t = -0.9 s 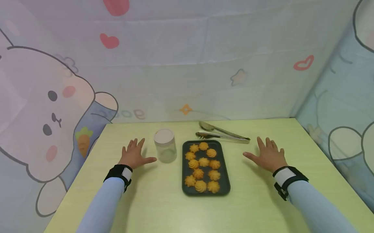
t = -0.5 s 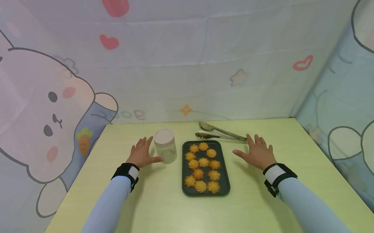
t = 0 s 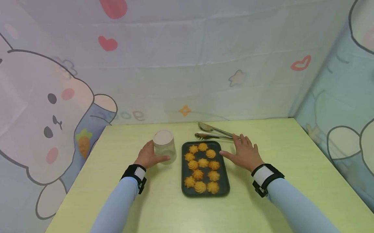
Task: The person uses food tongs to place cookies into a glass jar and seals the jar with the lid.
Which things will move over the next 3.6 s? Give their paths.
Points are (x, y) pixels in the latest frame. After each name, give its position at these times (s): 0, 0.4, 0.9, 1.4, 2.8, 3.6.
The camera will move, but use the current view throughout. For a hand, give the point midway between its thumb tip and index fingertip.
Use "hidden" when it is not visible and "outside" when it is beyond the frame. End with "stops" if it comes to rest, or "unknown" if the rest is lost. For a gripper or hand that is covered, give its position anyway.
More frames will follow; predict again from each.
clear glass jar: (165, 150) (166, 149) (170, 148) (178, 145) (190, 155) (188, 163)
round white jar lid: (164, 137) (165, 137) (170, 137) (183, 138) (200, 150) (196, 158)
left hand: (170, 146) (172, 144) (176, 143) (185, 142) (197, 152) (197, 157)
right hand: (229, 141) (221, 142) (215, 143) (207, 140) (202, 143) (198, 151)

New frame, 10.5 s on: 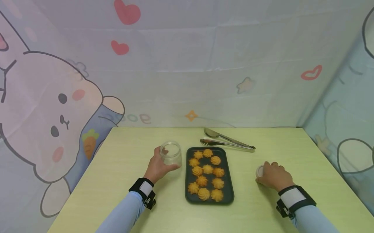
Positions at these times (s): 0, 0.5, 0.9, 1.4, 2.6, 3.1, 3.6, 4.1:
right hand: (262, 169) (256, 161) (250, 150) (243, 143) (232, 144) (236, 148) (240, 146) (242, 144)

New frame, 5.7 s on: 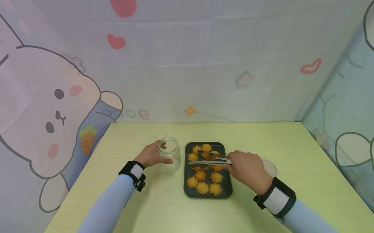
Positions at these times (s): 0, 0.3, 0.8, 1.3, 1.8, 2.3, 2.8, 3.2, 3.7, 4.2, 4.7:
metal food tongs: (217, 160) (216, 161) (215, 161) (212, 162) (210, 162) (212, 162) (215, 158) (214, 144) (198, 138) (187, 141) (186, 141)
golden swirl cookie: (196, 166) (196, 166) (196, 166) (196, 166) (196, 166) (197, 165) (198, 160) (196, 146) (179, 140) (170, 143) (170, 145)
right hand: (229, 163) (228, 164) (227, 164) (223, 166) (222, 167) (223, 167) (228, 162) (228, 152) (213, 146) (202, 148) (200, 148)

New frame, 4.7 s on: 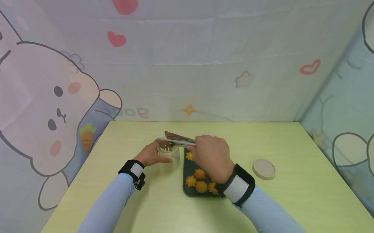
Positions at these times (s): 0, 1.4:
metal food tongs: (186, 140) (217, 146)
golden swirl cookie: (169, 144) (173, 161)
right hand: (200, 148) (227, 155)

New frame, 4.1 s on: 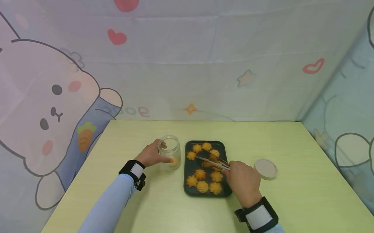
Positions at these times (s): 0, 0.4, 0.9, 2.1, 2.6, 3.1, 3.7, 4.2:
metal food tongs: (220, 163) (221, 162) (219, 152) (185, 141) (189, 141) (205, 140) (226, 153) (232, 162)
golden star-shaped cookie: (208, 162) (208, 161) (207, 148) (173, 137) (169, 159) stops
right hand: (229, 168) (229, 167) (229, 159) (199, 148) (202, 148) (216, 147) (234, 159) (241, 169)

